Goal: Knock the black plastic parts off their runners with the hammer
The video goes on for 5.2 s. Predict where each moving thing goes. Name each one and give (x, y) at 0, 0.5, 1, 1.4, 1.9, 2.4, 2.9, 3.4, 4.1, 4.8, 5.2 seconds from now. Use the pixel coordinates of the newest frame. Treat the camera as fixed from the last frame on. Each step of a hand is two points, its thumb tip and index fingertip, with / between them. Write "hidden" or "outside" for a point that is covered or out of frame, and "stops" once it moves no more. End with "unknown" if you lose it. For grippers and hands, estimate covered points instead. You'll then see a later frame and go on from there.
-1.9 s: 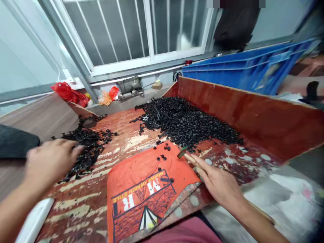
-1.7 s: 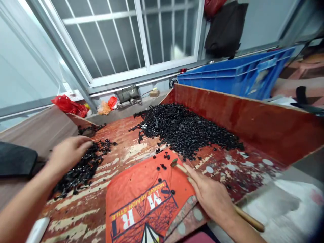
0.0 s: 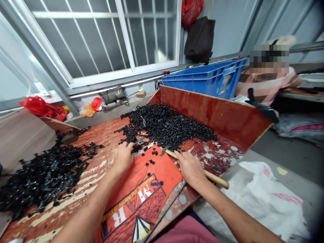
left hand: (133, 154)/(135, 149) (128, 172)/(128, 174) (126, 179)/(126, 177) (127, 174)/(127, 174) (125, 186)/(127, 188) (141, 155)/(142, 154) (122, 160)/(126, 158) (127, 173)/(128, 174) (139, 172)/(139, 172) (158, 229)/(164, 219) (123, 178)/(123, 177)
right hand: (180, 160)/(175, 152) (146, 164)/(147, 164) (143, 169)/(139, 167) (158, 155)/(157, 155) (153, 157)/(154, 157) (151, 157)/(152, 155) (140, 167)/(137, 169) (140, 164)/(140, 166) (163, 183)/(164, 187) (139, 177)/(139, 179) (144, 173)/(144, 174)

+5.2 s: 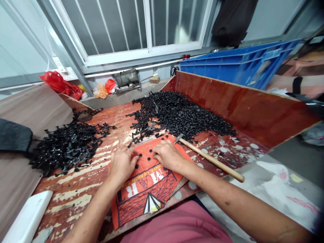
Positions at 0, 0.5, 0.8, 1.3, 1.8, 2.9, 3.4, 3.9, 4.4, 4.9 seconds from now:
black plastic runner with parts: hidden hidden hidden hidden hidden hidden (130, 140) (144, 162) (159, 183) (167, 193)
left hand: (136, 156)/(135, 156) (136, 164)/(135, 165) (149, 193)/(152, 196) (138, 186)/(139, 189) (139, 189)/(139, 192) (123, 154)/(124, 154) (130, 143)/(132, 138) (143, 166)/(140, 148) (148, 193)/(154, 172) (157, 201)/(171, 193)
right hand: (155, 155)/(156, 156) (162, 144)/(158, 145) (164, 138)/(162, 138) (155, 152)/(153, 151) (164, 158)/(160, 163) (159, 152)/(159, 156) (173, 159)/(168, 163) (165, 161)/(159, 153) (161, 179)/(157, 176) (172, 196)/(169, 190)

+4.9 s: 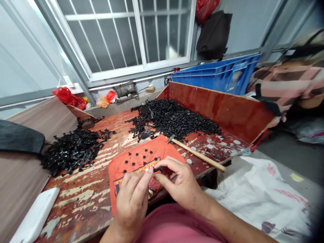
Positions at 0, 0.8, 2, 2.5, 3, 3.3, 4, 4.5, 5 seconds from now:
wooden-handled hammer: (195, 153) (195, 153) (195, 153) (195, 153) (195, 153) (195, 153) (195, 151) (175, 158) (159, 170)
black plastic runner with parts: (152, 173) (148, 185) (130, 184) (134, 186) (135, 182) (109, 182) (115, 173) stops
left hand: (146, 180)/(153, 170) (137, 184)/(139, 167) (131, 174)/(127, 168) (132, 179)/(130, 168) (135, 185)/(134, 173) (114, 177)/(114, 185) (122, 167)/(120, 176) (121, 169)/(119, 178) (120, 169)/(121, 178)
right hand: (156, 175)/(154, 170) (153, 183)/(148, 181) (138, 184)/(139, 183) (138, 179)/(133, 180) (136, 177)/(133, 174) (158, 160)/(154, 154) (185, 147)/(188, 149) (166, 153)/(160, 149) (150, 166)/(148, 166)

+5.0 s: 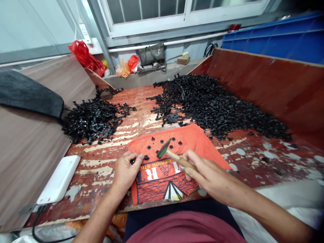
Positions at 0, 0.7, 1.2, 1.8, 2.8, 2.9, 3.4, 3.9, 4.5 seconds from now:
wooden-handled hammer: (200, 174) (183, 174) (183, 170) (186, 168) (201, 170) (202, 171) (201, 173) (201, 173) (192, 156)
black plastic runner with parts: (136, 160) (134, 162) (136, 161) (150, 158) (141, 144) (141, 144) (144, 142) stops
left hand: (142, 155)/(141, 163) (142, 155)/(139, 167) (141, 154)/(140, 166) (156, 158)/(151, 149) (144, 146)/(141, 149) (145, 146)/(140, 150) (148, 141)/(140, 148) unknown
right hand: (186, 165)/(179, 163) (167, 164)/(152, 151) (167, 164)/(154, 149) (164, 161)/(162, 156) (180, 162)/(174, 154) (182, 164)/(175, 157) (186, 168)/(178, 160) (184, 166)/(175, 156) (174, 148)/(163, 135)

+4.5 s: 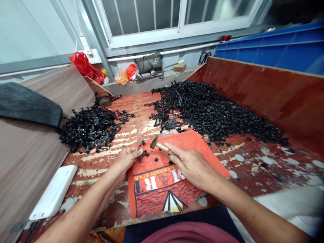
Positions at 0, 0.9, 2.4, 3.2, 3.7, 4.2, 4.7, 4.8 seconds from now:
wooden-handled hammer: (190, 165) (184, 167) (177, 162) (200, 160) (201, 163) (181, 154) (179, 158) (176, 158)
black plastic runner with parts: (142, 152) (143, 151) (151, 155) (144, 147) (144, 146) (159, 152) (156, 158) (151, 159)
left hand: (146, 151)/(142, 157) (148, 152)/(143, 158) (160, 157)/(148, 150) (149, 139)/(142, 146) (148, 140)/(144, 146) (162, 151)/(159, 148) (157, 162)/(153, 168) (155, 163)/(152, 158)
right hand: (173, 156)/(161, 143) (166, 157)/(155, 143) (161, 159)/(164, 159) (184, 152)/(183, 152) (187, 158)/(184, 158) (167, 151)/(167, 150) (163, 158)/(158, 154) (162, 159)/(156, 156)

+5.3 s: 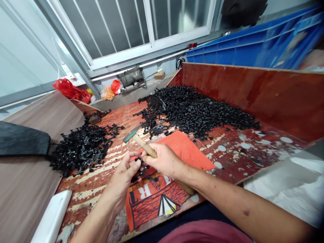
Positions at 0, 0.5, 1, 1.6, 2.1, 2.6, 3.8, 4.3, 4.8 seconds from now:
wooden-handled hammer: (159, 161) (185, 165) (187, 164) (174, 161) (171, 156) (170, 153) (195, 177) (183, 173) (181, 172)
black plastic runner with parts: (140, 166) (134, 157) (138, 159) (139, 159) (138, 159) (136, 158) (136, 162) stops
left hand: (142, 160)/(140, 156) (136, 152)/(134, 154) (140, 152)/(138, 155) (138, 152)/(137, 156) (136, 152)/(134, 154) (135, 152)/(136, 150) (142, 162)/(138, 154) unknown
right hand: (144, 158)/(142, 157) (169, 159)/(166, 156) (172, 160)/(170, 161) (155, 155)/(147, 146) (152, 152)/(145, 143) (153, 147)/(144, 138) (178, 170)/(167, 160) (161, 169)/(150, 158) (162, 169)/(152, 155)

